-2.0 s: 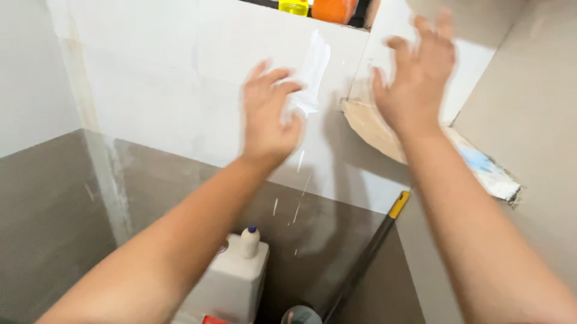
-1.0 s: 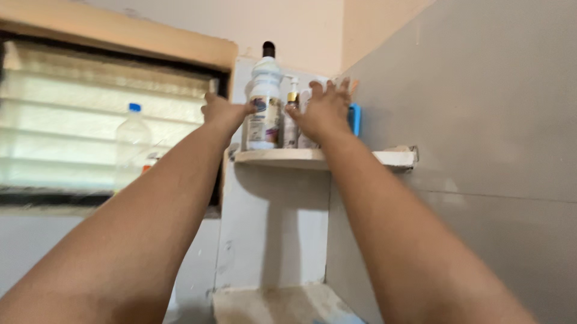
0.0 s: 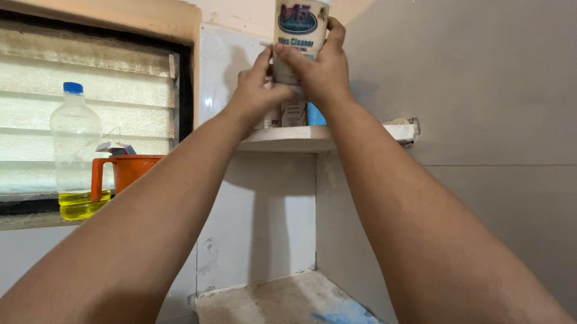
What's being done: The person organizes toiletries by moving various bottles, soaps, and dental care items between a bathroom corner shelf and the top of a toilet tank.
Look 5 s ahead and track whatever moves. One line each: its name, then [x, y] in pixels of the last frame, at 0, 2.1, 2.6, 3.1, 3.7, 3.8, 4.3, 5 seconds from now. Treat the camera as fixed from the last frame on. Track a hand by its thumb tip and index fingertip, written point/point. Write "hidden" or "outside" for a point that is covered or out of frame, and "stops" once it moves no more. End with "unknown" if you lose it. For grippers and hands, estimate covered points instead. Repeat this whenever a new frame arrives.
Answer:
white tile cleaner bottle with black cap: [300, 31] hidden hidden outside outside outside outside outside
pink pump bottle: [272, 115] [248, 92] outside outside outside outside outside outside
small white carton: [293, 112] [281, 111] [23, 169] outside outside outside outside outside
left hand: [285, 87]/[272, 44] [261, 90]/[258, 78] outside outside outside outside outside outside

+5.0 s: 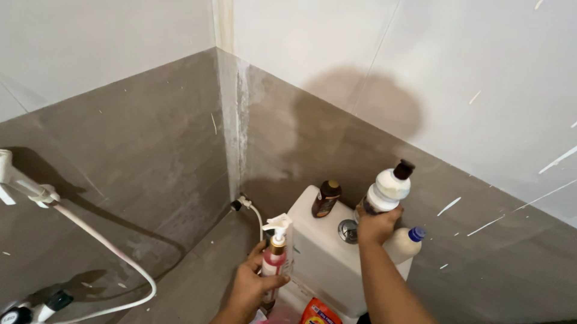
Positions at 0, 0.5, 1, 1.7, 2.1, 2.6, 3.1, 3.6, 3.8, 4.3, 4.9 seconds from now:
white tile cleaner bottle with black cap: [385, 192] [423, 197] stops
pink pump bottle: [273, 264] [307, 269] [324, 253] [342, 257] [365, 247] hidden hidden hidden hidden hidden hidden
small white carton: [288, 252] [330, 252] [363, 254] [377, 224] stops
left hand: [284, 281]/[282, 259] [320, 288]/[322, 266] [342, 269]/[331, 241] [361, 274]/[349, 253] [379, 266]/[370, 245] [428, 219]/[407, 168] unknown
right hand: [358, 205]/[397, 201] [348, 253]/[348, 248] [359, 267]/[354, 267] [365, 290]/[366, 284] outside/[370, 323] [432, 278]/[436, 267] unknown

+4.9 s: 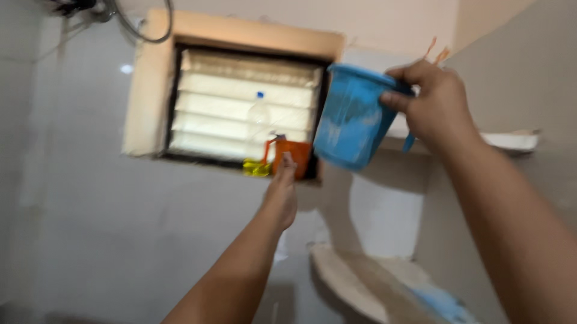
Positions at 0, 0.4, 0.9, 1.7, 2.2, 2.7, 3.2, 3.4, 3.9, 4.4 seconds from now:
blue plastic mug with orange string: [354, 117] [225, 296] outside outside outside [228, 284] [435, 113] [475, 86] [469, 113] [452, 116]
left hand: [289, 157]/[289, 155] [213, 290]/[212, 262] outside outside outside [209, 270]/[210, 243] [387, 146]/[361, 98] [438, 144]/[415, 110] [471, 172]/[447, 138] [461, 171]/[442, 135]
right hand: [386, 104]/[392, 84] [252, 316]/[261, 306] outside outside outside [278, 267]/[285, 245] [480, 84]/[490, 68] [516, 47]/[534, 31] [489, 81]/[498, 73] [478, 118]/[485, 87]

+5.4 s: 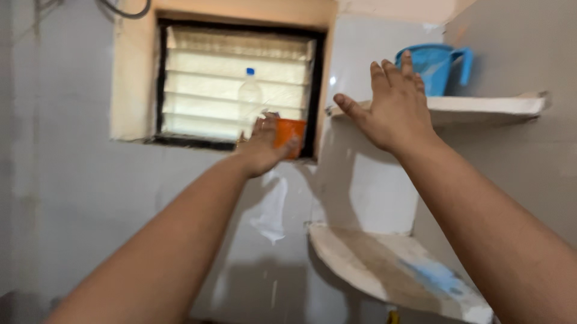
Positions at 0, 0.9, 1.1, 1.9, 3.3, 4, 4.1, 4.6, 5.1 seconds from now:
left hand: [298, 141]/[270, 114] outside outside outside outside outside outside outside outside
right hand: [339, 97]/[378, 63] outside outside outside outside outside outside outside outside

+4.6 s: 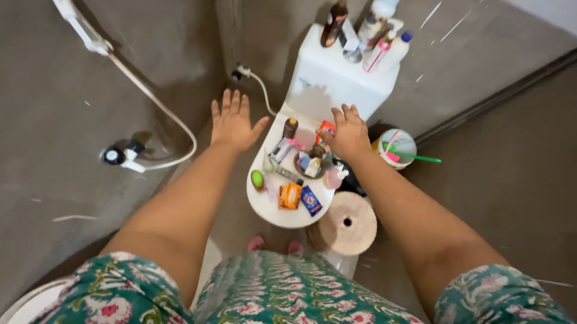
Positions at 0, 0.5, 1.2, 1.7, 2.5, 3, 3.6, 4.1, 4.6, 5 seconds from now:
blue Rin soap packet: [311, 201] [311, 201] [300, 199] [299, 201] [300, 162] [340, 51] outside hidden hidden hidden
orange printed soap packet: [286, 196] [286, 196] [282, 197] [282, 203] [270, 210] stops
orange soap packet with dark patch: [294, 196] [294, 196] [289, 200] [288, 204] [295, 217] stops
left hand: [267, 120]/[242, 95] [269, 154]/[256, 131] [284, 200]/[276, 196] [281, 198]/[273, 186] [295, 158]/[297, 158] [324, 36]/[325, 38] outside unknown
right hand: [320, 132]/[336, 109] [322, 173]/[332, 154] [302, 204]/[302, 200] [296, 213]/[305, 200] [298, 173]/[309, 152] [342, 83]/[355, 56] outside unknown

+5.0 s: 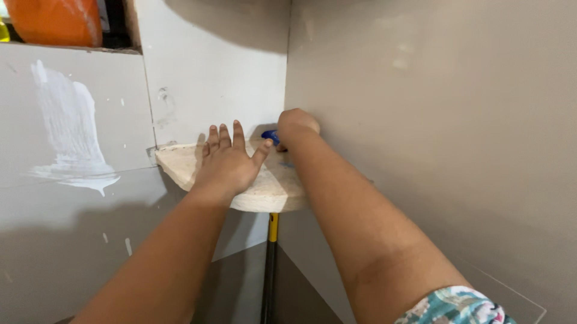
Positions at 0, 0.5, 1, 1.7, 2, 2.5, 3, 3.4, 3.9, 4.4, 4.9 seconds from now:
blue Rin soap packet: [270, 137] [257, 152] [239, 171] hidden hidden hidden hidden hidden hidden hidden hidden
left hand: [267, 141]/[232, 121] [231, 142]/[200, 125] outside outside outside outside outside outside outside outside outside
right hand: [281, 149]/[288, 133] [241, 141]/[272, 129] [34, 265]/[113, 189] outside outside outside outside outside outside outside outside

